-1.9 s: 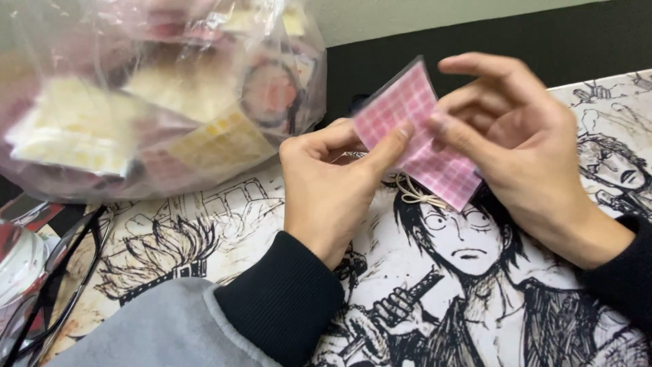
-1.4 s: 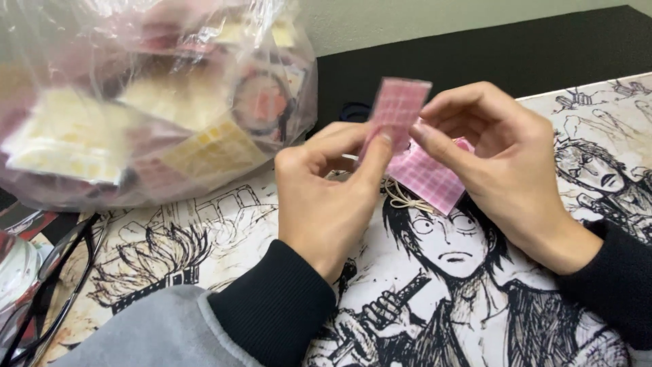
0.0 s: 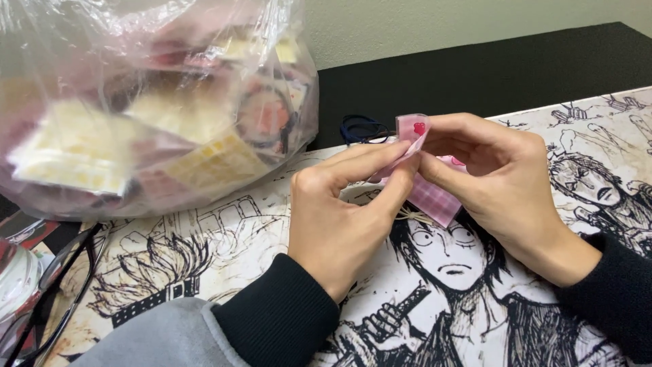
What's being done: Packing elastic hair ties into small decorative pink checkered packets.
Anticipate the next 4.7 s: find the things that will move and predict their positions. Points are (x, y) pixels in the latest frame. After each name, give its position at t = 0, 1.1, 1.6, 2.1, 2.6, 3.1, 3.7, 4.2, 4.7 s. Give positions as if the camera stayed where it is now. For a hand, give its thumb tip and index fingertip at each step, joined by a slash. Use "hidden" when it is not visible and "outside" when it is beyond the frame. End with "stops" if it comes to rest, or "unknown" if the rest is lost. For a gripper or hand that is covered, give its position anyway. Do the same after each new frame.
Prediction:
pink checkered packet: (405, 146) (409, 140) (382, 151) (330, 142) (352, 144) (342, 141) (342, 150) (366, 155) (369, 169)
brown elastic hair tie: hidden hidden hidden (390, 152) (398, 144) (408, 133) (388, 237) (427, 185) (433, 166)
left hand: (412, 162)/(418, 144) (395, 163)/(416, 147) (391, 153)/(397, 142) (357, 122)/(350, 151) (381, 137)/(377, 132) (380, 141)/(372, 133) (380, 138)/(375, 161) (398, 149)/(393, 127) (408, 164)/(398, 142)
right hand: (414, 160)/(409, 124) (422, 142)/(425, 114) (431, 143)/(424, 121) (403, 170)/(388, 131) (402, 174)/(385, 138) (439, 143)/(419, 117) (427, 224)/(403, 217) (402, 185)/(404, 157) (420, 160)/(421, 133)

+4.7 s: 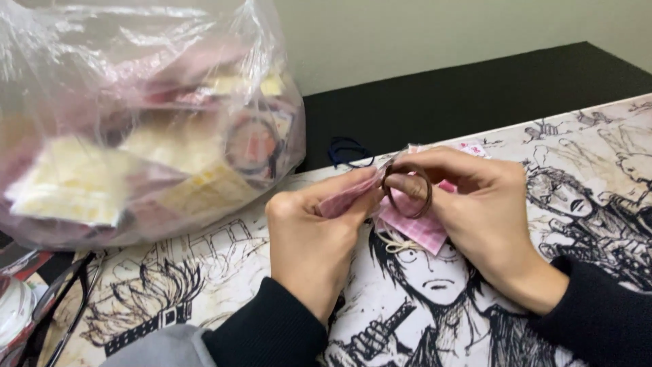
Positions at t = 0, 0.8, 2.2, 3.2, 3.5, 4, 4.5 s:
pink checkered packet: (349, 195) (349, 188) (391, 160) (386, 151) (394, 155) (370, 141) (373, 187)
brown elastic hair tie: (407, 191) (394, 190) hidden hidden hidden hidden hidden
left hand: (384, 190)/(375, 170) (379, 195)/(374, 171) (393, 191)/(387, 171) (362, 165)/(359, 145) (372, 167)/(370, 152) (355, 158)/(363, 154) (384, 177)/(385, 166)
right hand: (396, 185)/(395, 161) (387, 190)/(378, 174) (394, 173)/(380, 183) (394, 187)/(379, 190) (389, 199)/(372, 182) (413, 167)/(400, 139) (409, 171)/(395, 151)

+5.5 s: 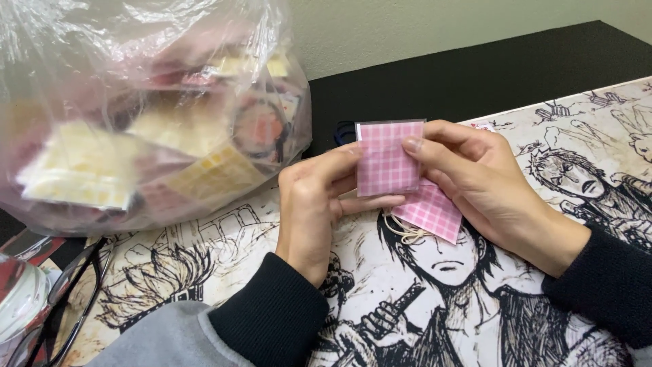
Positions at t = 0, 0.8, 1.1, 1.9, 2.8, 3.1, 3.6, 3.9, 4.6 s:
pink checkered packet: (389, 158) (382, 157) (385, 157) (383, 157) (419, 161) (429, 162) (443, 164) (417, 135) outside
left hand: (357, 154)/(388, 155) (363, 145)/(370, 148) (365, 147)/(366, 148) (364, 137)/(367, 133) unknown
right hand: (414, 146)/(397, 140) (423, 142)/(412, 134) (424, 146)/(410, 139) (429, 144)/(415, 133) (445, 148)/(452, 152) (437, 137)/(433, 135) (441, 124)/(437, 119) (435, 139)/(449, 136) outside

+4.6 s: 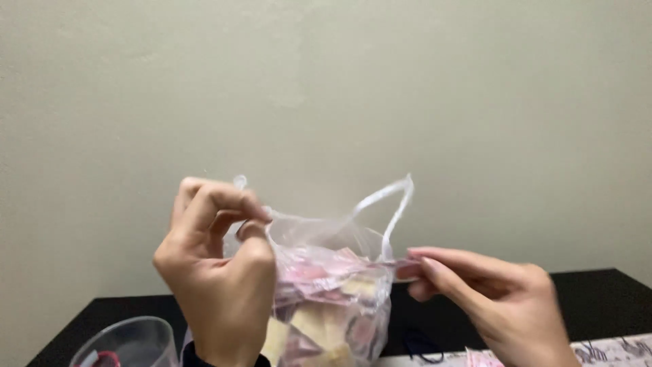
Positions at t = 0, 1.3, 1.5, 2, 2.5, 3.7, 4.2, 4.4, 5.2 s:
left hand: (247, 235)/(269, 221) outside outside outside outside outside/(464, 323) (464, 334)/(482, 362) (456, 323)/(475, 331) (471, 347)/(476, 365)
right hand: (428, 266)/(412, 254) outside outside outside (427, 362)/outside outside/(430, 324) (493, 339)/(447, 310) (511, 329)/(455, 286) (479, 336)/(440, 301)

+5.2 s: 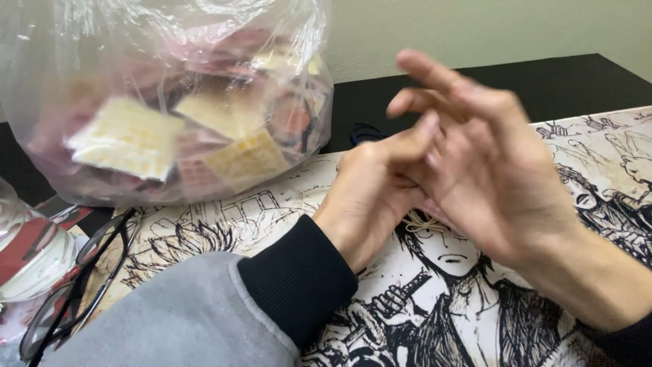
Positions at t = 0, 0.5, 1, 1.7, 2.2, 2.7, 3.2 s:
left hand: (434, 126)/(436, 148) (447, 130)/(440, 148) (443, 76)/(430, 135) (461, 136)/(455, 140) (443, 95)/(434, 137) (440, 88)/(438, 140) (461, 134)/(456, 139)
right hand: (456, 91)/(398, 63) (464, 99)/(385, 45) (523, 49)/(432, 6) (467, 85)/(401, 51) (522, 42)/outside (501, 58)/(421, 16) (468, 73)/(388, 40)

